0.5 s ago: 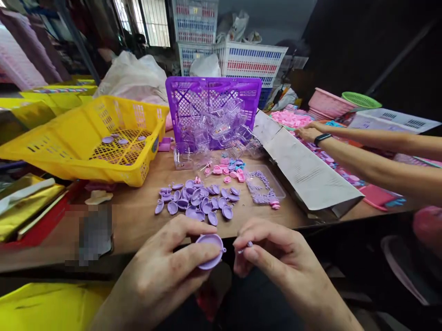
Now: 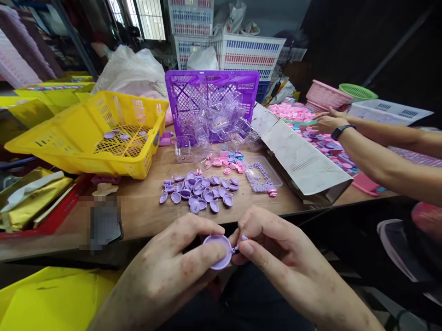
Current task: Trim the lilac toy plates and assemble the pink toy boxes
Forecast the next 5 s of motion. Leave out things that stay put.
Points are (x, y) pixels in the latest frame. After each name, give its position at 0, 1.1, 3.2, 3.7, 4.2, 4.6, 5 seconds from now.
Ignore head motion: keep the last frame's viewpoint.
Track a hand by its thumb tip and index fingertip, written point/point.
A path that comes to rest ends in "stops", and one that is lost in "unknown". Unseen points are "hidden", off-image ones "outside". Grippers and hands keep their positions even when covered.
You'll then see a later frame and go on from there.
lilac toy plate: (218, 252) (216, 283) hidden hidden hidden hidden hidden
small lilac plastic peg: (240, 243) (239, 273) hidden hidden hidden hidden hidden
lilac toy plate: hidden hidden hidden hidden hidden (137, 115) (209, 191)
left hand: (212, 257)/(225, 250) (211, 291)/(230, 277) (163, 150)/(163, 153) (138, 165)/(136, 164) (129, 131)/(121, 133) (149, 112)/(145, 110) (214, 190)/(208, 187)
right hand: (236, 243)/(245, 260) (226, 283)/(238, 293) unknown

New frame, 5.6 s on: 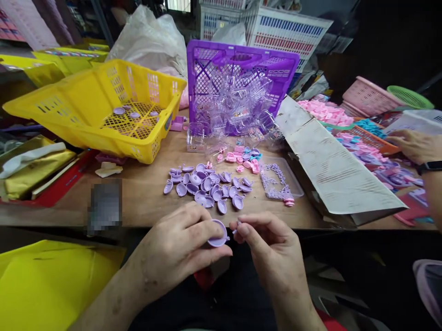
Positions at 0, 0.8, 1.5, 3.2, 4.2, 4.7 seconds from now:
lilac toy plate: (217, 234) (217, 245) (216, 248) hidden hidden hidden
small lilac plastic peg: (238, 226) (230, 246) (226, 244) hidden hidden hidden
left hand: (225, 246)/(224, 236) (213, 248)/(220, 252) (220, 251)/(220, 251) (151, 131)/(144, 131) unknown
right hand: (235, 225)/(238, 217) (230, 238)/(234, 242) (231, 248)/(230, 252) unknown

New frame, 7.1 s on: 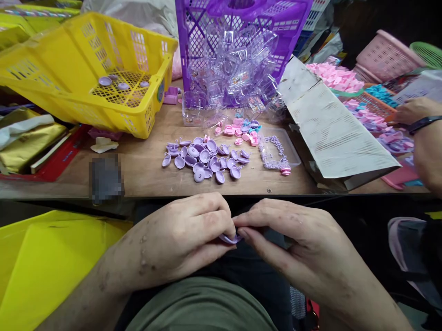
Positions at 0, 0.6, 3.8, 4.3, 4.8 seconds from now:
lilac toy plate: (229, 237) (224, 228) hidden hidden hidden
right hand: (241, 228)/(228, 231) (234, 231)/(229, 233) (277, 144)/(272, 150) unknown

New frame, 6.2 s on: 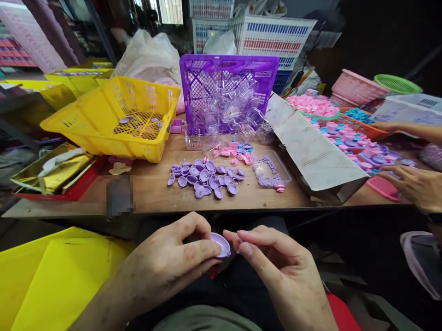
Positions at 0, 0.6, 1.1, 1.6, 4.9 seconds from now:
lilac toy plate: (219, 246) (215, 240) (215, 241) (205, 241) hidden
small lilac plastic peg: (240, 242) (225, 234) (224, 234) hidden hidden
left hand: (212, 257)/(223, 255) (207, 245)/(216, 241) (208, 243)/(214, 241) (198, 239)/(201, 247) (189, 175)/(180, 182)
right hand: (235, 242)/(233, 237) (223, 235)/(222, 233) (224, 234)/(223, 232) (210, 236)/(209, 237) (257, 171)/(261, 172)

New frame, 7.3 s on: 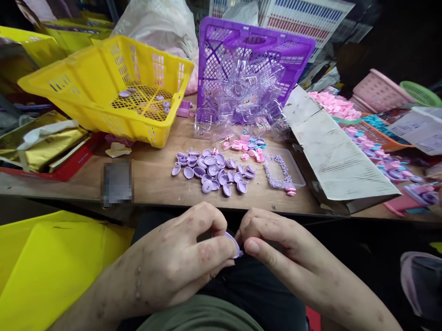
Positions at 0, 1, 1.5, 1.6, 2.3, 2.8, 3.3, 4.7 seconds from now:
lilac toy plate: (233, 246) (232, 267) (226, 251) (226, 254) (225, 242) (220, 221) (209, 161) hidden
small lilac plastic peg: hidden hidden hidden hidden (236, 242) (228, 221) hidden hidden
left hand: (224, 257)/(232, 255) (228, 276)/(230, 277) (232, 267)/(229, 248) (230, 269)/(229, 250) (218, 246)/(223, 253) (220, 226)/(223, 232) (207, 166)/(209, 167) (211, 166)/(205, 150)
right hand: (241, 242)/(247, 265) (228, 257)/(247, 281) (230, 249)/(239, 281) (228, 252)/(238, 286) (240, 236)/(230, 234) (231, 228)/(228, 237) (270, 167)/(261, 166) (219, 177)/(233, 158)

